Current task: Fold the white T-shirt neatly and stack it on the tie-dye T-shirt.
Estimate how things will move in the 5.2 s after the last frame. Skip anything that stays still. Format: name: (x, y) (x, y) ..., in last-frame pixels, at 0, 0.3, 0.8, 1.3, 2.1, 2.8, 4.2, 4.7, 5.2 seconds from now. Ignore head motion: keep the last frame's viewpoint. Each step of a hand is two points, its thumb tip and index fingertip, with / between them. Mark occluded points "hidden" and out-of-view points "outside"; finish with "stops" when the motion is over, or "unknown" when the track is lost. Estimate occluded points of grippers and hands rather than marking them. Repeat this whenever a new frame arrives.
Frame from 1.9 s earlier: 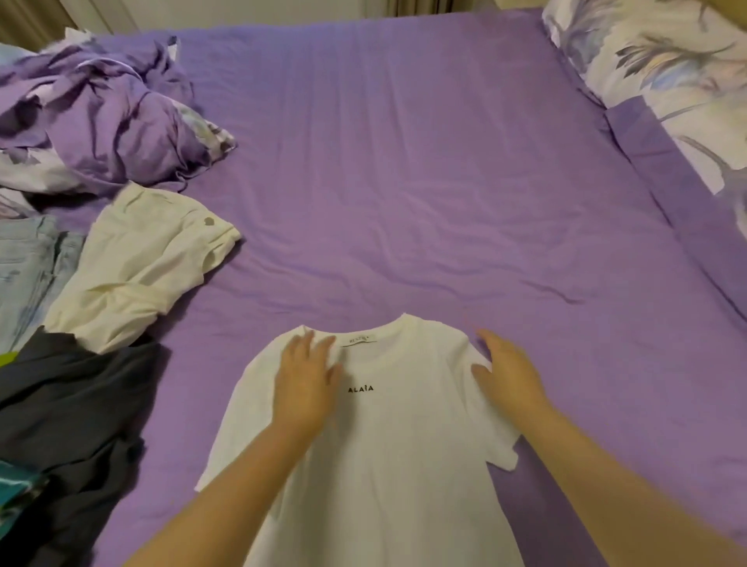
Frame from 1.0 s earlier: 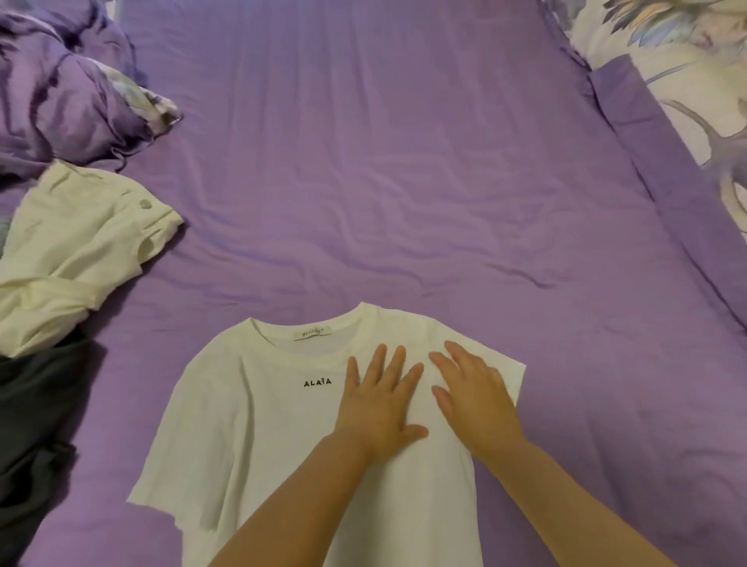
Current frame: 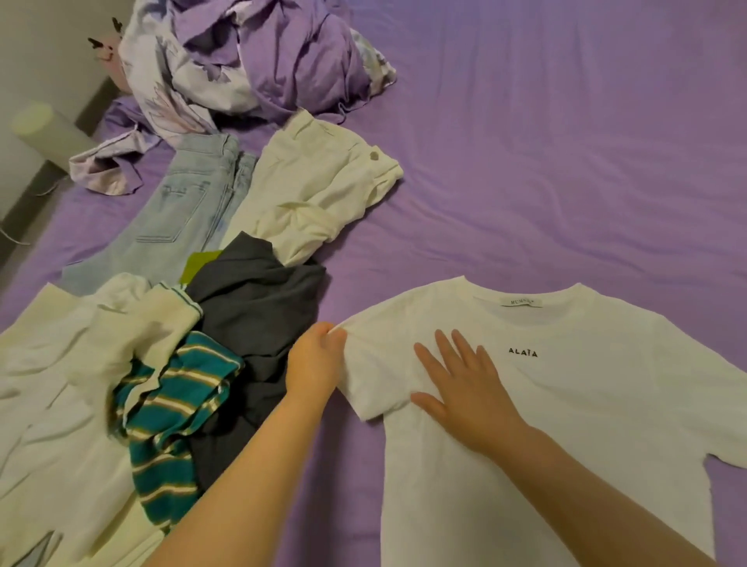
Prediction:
white T-shirt: (539, 450) (531, 442) (526, 442) (535, 451) (551, 479) (563, 526) (540, 524) (537, 525) outside
left hand: (336, 332)/(336, 347) (343, 330)/(322, 334) (329, 335)/(323, 337) (410, 322)/(420, 336) (445, 496)/(430, 434) outside outside outside outside
right hand: (413, 388)/(418, 338) (382, 386)/(397, 327) (395, 361)/(401, 325) (461, 359)/(468, 327) (496, 558)/(479, 468) outside outside outside outside

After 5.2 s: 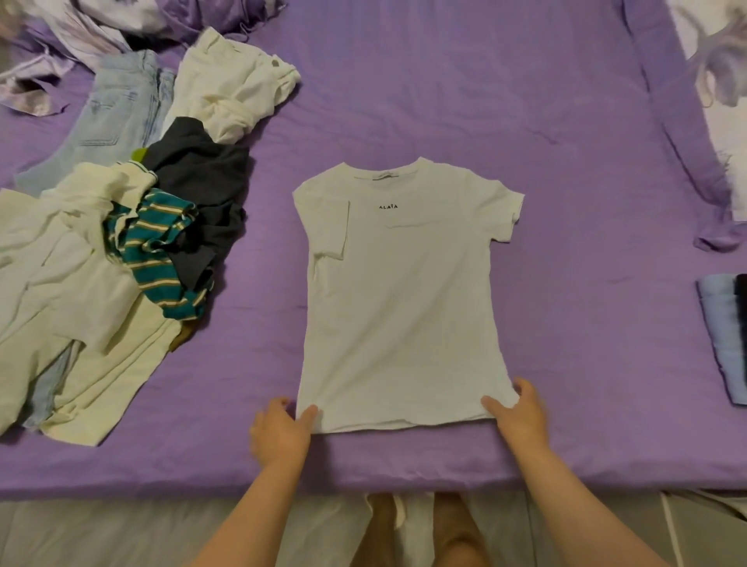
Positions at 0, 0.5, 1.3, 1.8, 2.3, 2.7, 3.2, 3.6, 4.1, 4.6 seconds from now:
white T-shirt: (400, 292) (399, 288) (405, 253) (400, 248) (399, 270) (398, 281) (398, 286) (398, 287) (398, 276) (389, 243)
left hand: (311, 408)/(292, 409) (389, 339)/(382, 321) (478, 192)/(478, 207) (450, 189)/(456, 199) (419, 238)/(408, 227) (402, 325)/(400, 308) (394, 426)/(391, 405) (387, 424)/(383, 405) (368, 342)/(361, 346) (350, 242)/(346, 237)
right hand: (486, 398)/(511, 383) (460, 340)/(454, 333) (493, 214)/(513, 205) (465, 211)/(458, 193) (448, 252)/(441, 225) (424, 334)/(420, 310) (419, 426)/(410, 399) (419, 420)/(414, 401) (419, 341)/(437, 350) (448, 246)/(452, 256)

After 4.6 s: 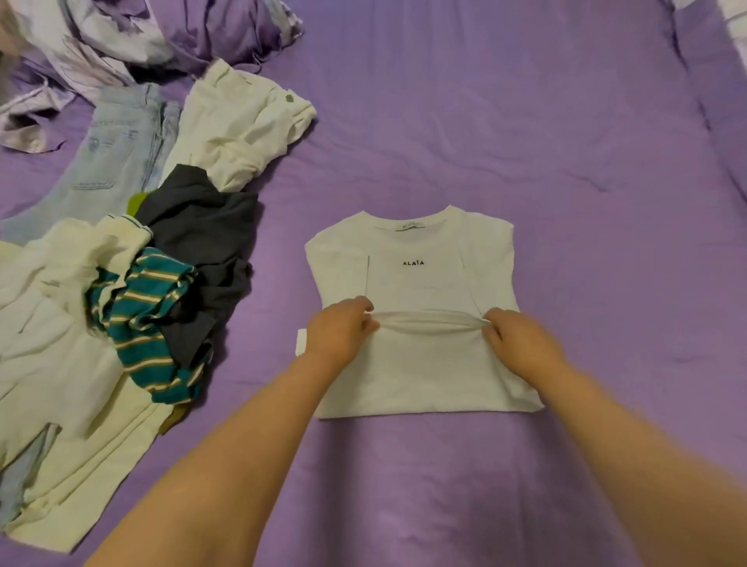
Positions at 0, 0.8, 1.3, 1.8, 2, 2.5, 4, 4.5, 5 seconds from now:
white T-shirt: (418, 318) (433, 269) (433, 261) (426, 262) (415, 252) (351, 257) (606, 277) outside outside
left hand: (372, 314)/(366, 305) (336, 232)/(338, 234) (398, 249)/(395, 228) (460, 267)/(448, 248) (430, 235)/(446, 248) (301, 241)/(339, 249) (544, 285)/(540, 249) (704, 325)/(696, 280) (711, 312)/(674, 293)
right hand: (489, 323)/(493, 334) (502, 218)/(499, 218) (487, 235)/(509, 210) (486, 274)/(499, 253) (455, 277)/(464, 232) (329, 281)/(334, 244) (614, 257)/(611, 234) outside (740, 301)/outside

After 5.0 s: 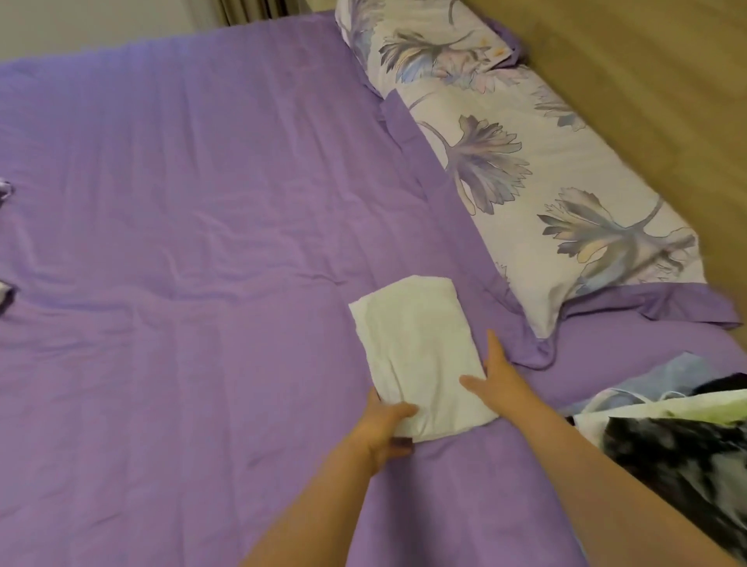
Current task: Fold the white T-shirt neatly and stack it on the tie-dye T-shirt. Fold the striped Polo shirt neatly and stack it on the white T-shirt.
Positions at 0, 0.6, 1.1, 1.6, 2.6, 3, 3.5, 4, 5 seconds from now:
white T-shirt: (423, 358) (413, 363) (400, 389) stops
left hand: (420, 408)/(402, 385) (350, 478)/(344, 490) outside outside outside unknown
right hand: (460, 375)/(488, 330) (393, 430)/(395, 394) outside/(155, 525) outside outside unknown

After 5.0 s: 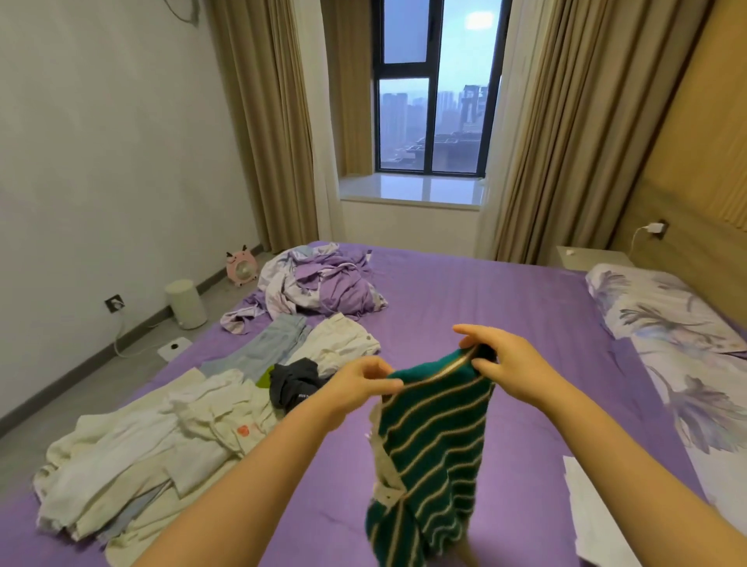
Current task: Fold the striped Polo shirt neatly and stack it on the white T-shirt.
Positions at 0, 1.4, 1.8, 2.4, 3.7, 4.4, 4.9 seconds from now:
green striped polo shirt: (432, 450) (446, 477) (422, 458) (451, 465) (407, 551) (424, 518) (426, 518)
left hand: (401, 383)/(395, 382) (413, 404)/(403, 418) (369, 401)/(363, 415) (396, 423)/(406, 408) (381, 463)/(383, 467) (407, 433)/(407, 429) (423, 448)/(422, 442)
right hand: (474, 357)/(451, 327) (449, 397)/(439, 402) (486, 371)/(473, 377) (517, 384)/(504, 389) (459, 487)/(462, 496) (467, 453)/(468, 446) (438, 453)/(438, 451)

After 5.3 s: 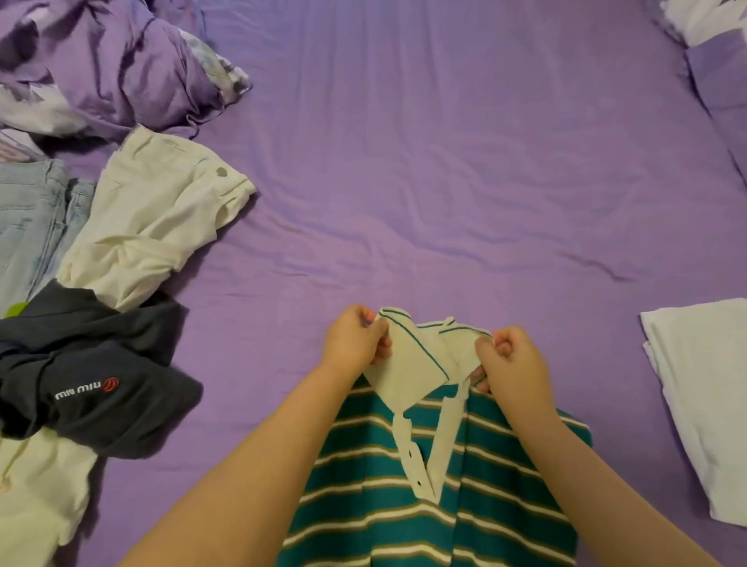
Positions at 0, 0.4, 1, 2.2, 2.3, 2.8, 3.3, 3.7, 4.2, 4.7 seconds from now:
green striped polo shirt: (434, 497) (431, 492) (426, 514) stops
left hand: (381, 321)/(377, 322) (400, 331)/(385, 317) (425, 473)/(431, 459) (436, 465)/(441, 451) (438, 469)/(441, 454) (429, 457)/(432, 443) (431, 468)/(425, 460) (427, 459)/(425, 459) (429, 468)/(426, 463) (423, 443)/(432, 428)
right hand: (481, 337)/(485, 347) (484, 343)/(485, 326) (436, 475)/(431, 455) (427, 483)/(427, 467) (428, 480)/(430, 464) (441, 467)/(429, 451) (436, 468)/(425, 459) (439, 463)/(432, 459) (433, 466)/(429, 466) (429, 439)/(423, 432)

